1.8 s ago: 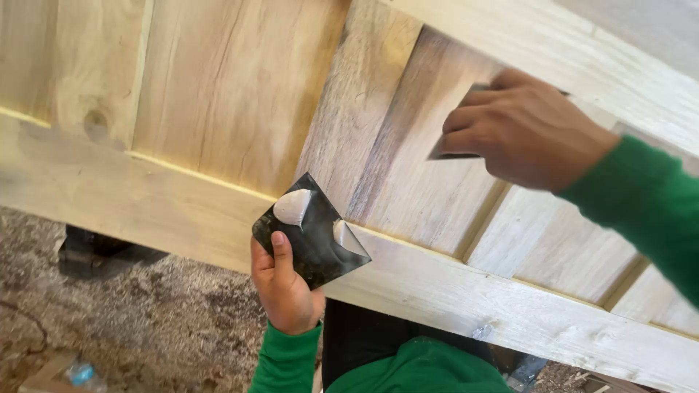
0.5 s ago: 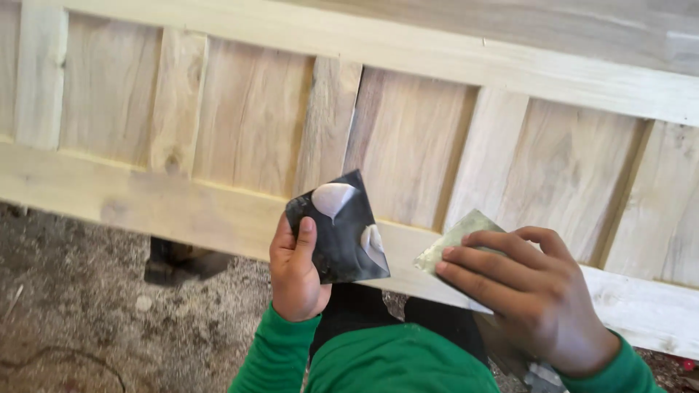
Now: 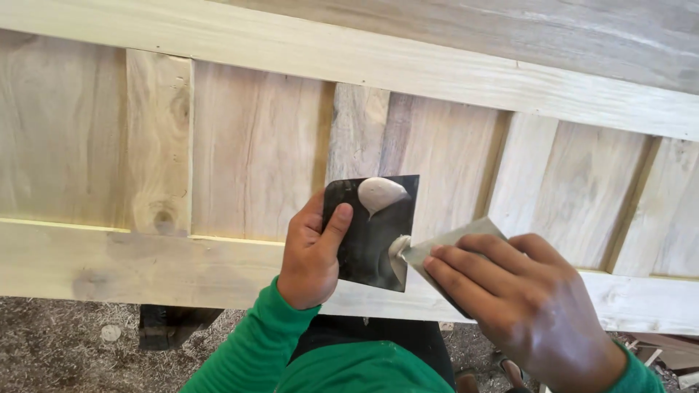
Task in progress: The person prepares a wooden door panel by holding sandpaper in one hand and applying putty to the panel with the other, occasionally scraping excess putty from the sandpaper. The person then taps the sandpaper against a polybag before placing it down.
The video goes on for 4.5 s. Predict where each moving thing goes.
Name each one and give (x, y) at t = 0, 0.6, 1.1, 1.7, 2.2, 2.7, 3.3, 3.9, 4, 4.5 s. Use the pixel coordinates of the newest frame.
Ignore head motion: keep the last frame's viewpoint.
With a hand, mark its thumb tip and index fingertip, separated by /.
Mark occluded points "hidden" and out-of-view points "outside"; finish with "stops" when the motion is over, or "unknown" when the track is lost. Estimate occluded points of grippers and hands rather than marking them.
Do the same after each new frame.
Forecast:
dark square plate with putty: (369, 231) (285, 194) (287, 202) (301, 199) (316, 191) (348, 186) (334, 175) (349, 176) (348, 176) (267, 134)
silver metal scraper blade: (459, 260) (432, 135) (429, 102) (426, 151) (421, 172) (425, 196) (406, 260) (453, 185) (444, 186) (431, 136)
left hand: (348, 207)/(363, 187) (257, 180)/(266, 164) (261, 188)/(270, 173) (277, 184)/(285, 169) (290, 177)/(299, 162) (326, 171)/(340, 160) (299, 163)/(313, 148) (322, 171)/(326, 151) (323, 172)/(326, 150) (235, 127)/(234, 110)
right hand: (460, 292)/(431, 256) (424, 132)/(415, 132) (422, 105)/(408, 95) (422, 153)/(407, 139) (411, 179)/(399, 171) (409, 225)/(392, 206) (409, 298)/(414, 274) (438, 210)/(424, 206) (425, 216)/(413, 203) (421, 136)/(411, 133)

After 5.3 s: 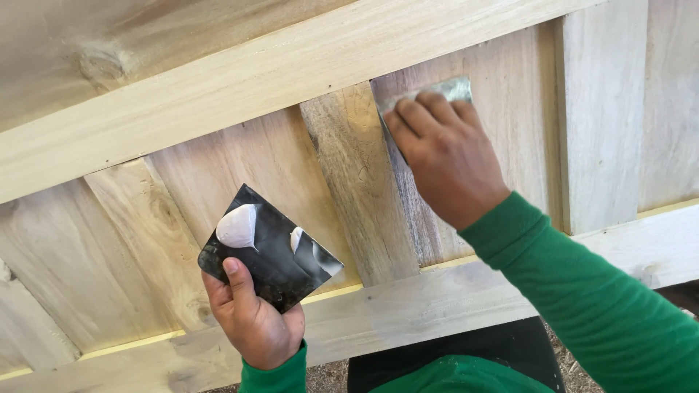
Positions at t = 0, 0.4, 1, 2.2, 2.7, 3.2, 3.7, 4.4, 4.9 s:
dark square plate with putty: (268, 250) (275, 248) (280, 246) (296, 241) (366, 248) (360, 250) (370, 247) (359, 267) (355, 259)
silver metal scraper blade: (428, 105) (443, 144) (426, 86) (432, 124) (429, 292) (500, 209) (457, 256) (495, 194) (505, 242)
left hand: (229, 261)/(226, 236) (236, 259)/(235, 231) (242, 256)/(239, 231) (258, 252)/(258, 226) (332, 246)/(343, 218) (323, 252)/(325, 226) (340, 248)/(345, 223) (308, 275)/(313, 239) (321, 272)/(316, 234)
right hand: (409, 134)/(392, 111) (440, 166)/(416, 152) (399, 117)/(387, 92) (427, 141)/(401, 143) (448, 358)/(428, 349) (521, 242)/(485, 243) (472, 305)/(431, 279) (510, 228)/(504, 234) (506, 318)/(464, 298)

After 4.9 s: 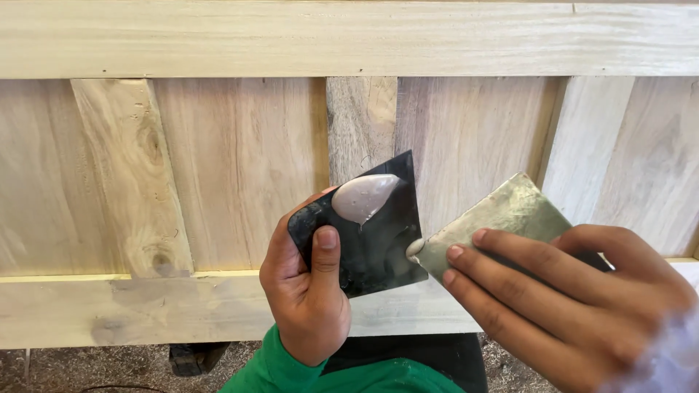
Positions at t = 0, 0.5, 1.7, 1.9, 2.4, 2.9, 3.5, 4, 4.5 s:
dark square plate with putty: (362, 227) (253, 188) (276, 207) (275, 208) (282, 212) (296, 212) (296, 203) (346, 228) (302, 220)
silver metal scraper blade: (502, 238) (467, 137) (465, 130) (448, 104) (434, 85) (426, 100) (456, 197) (453, 201) (439, 85)
left hand: (329, 231)/(328, 196) (209, 197)/(212, 177) (239, 208)/(236, 185) (239, 207)/(236, 184) (247, 213)/(244, 191) (262, 212)/(257, 188) (262, 201)/(256, 178) (303, 201)/(314, 173) (258, 207)/(258, 181)
right hand: (488, 302)/(455, 280) (464, 158)/(446, 153) (463, 148)/(444, 130) (460, 102)/(443, 95) (451, 87)/(436, 78) (451, 97)/(428, 90) (465, 220)/(438, 200) (458, 241)/(456, 228) (462, 89)/(440, 79)

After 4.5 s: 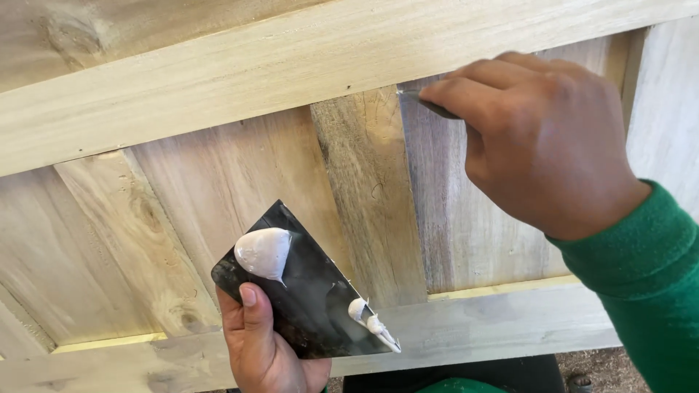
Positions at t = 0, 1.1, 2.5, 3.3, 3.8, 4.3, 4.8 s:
dark square plate with putty: (301, 287) outside outside outside outside outside outside
silver metal scraper blade: (439, 98) outside (530, 383) outside outside outside outside
left hand: (245, 287)/(246, 249) (442, 375)/(469, 350) (368, 383)/(384, 345) outside/(385, 368) outside outside outside
right hand: (472, 99)/(440, 90) outside/(557, 380) (532, 385)/(514, 351) outside unknown

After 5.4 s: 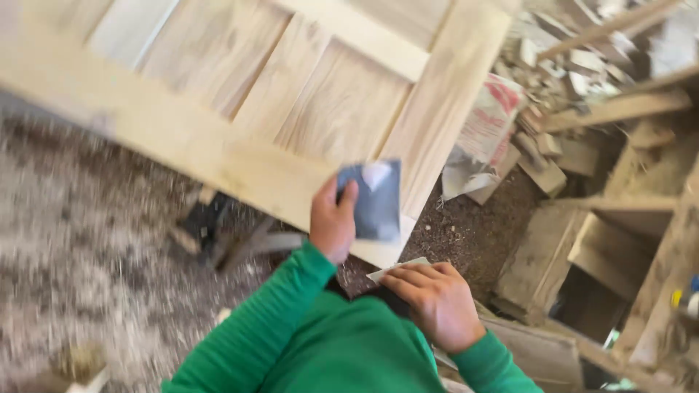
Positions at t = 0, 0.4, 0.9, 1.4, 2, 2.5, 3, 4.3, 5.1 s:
dark square plate with putty: (369, 201) (418, 229) (376, 255) (297, 297) (319, 327) (320, 320) (322, 332) (442, 277) (341, 292)
silver metal scraper blade: (399, 273) (488, 254) (433, 250) (373, 179) (364, 180) (431, 211) (400, 223) (474, 235) (409, 212)
left hand: (355, 180)/(361, 173) (386, 228)/(386, 208) (357, 260)/(350, 243) (278, 306)/(273, 296) (303, 342)/(302, 333) (301, 335)/(297, 325) (305, 346)/(302, 335) (407, 279)/(403, 258) (327, 304)/(328, 298)
right hand: (405, 294)/(389, 272) (486, 258)/(496, 261) (467, 257)/(426, 264) (391, 190)/(364, 195) (374, 178)/(354, 193) (443, 228)/(418, 233) (422, 235)/(389, 236) (491, 251)/(480, 253) (421, 225)/(395, 229)

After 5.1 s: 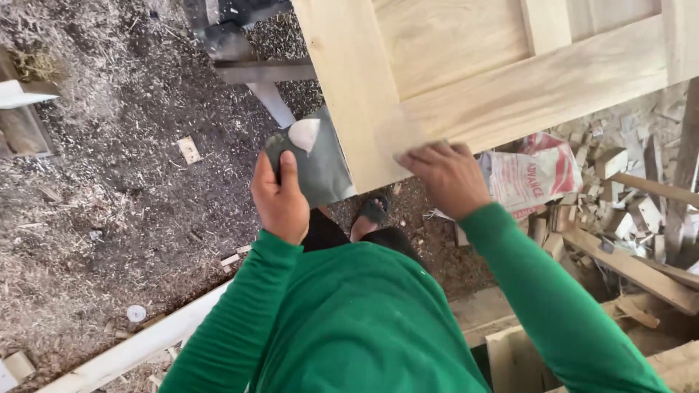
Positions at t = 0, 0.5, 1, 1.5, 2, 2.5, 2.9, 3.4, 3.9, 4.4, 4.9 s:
dark square plate with putty: (310, 159) (278, 168) (281, 176) (297, 188) (306, 193) (431, 219) (549, 254) (629, 218) (608, 90) outside outside
silver metal scraper blade: (426, 155) (419, 178) (407, 151) (436, 181) (431, 163) (485, 275) (625, 273) (673, 238) outside outside outside
left hand: (289, 155)/(294, 155) (253, 162)/(259, 152) (254, 170)/(262, 162) (277, 182)/(281, 174) (283, 193)/(286, 179) (411, 207)/(417, 190) (542, 237)/(544, 225) (628, 193)/(624, 186) (598, 76)/(596, 67) (689, 21)/(687, 5) outside/(691, 40)
right hand: (426, 176)/(401, 159) (431, 208)/(400, 186) (417, 153)/(392, 151) (439, 213)/(421, 193) (435, 194)/(411, 184) (490, 304)/(492, 304) (631, 300)/(629, 281) (672, 271)/(664, 240) outside outside outside

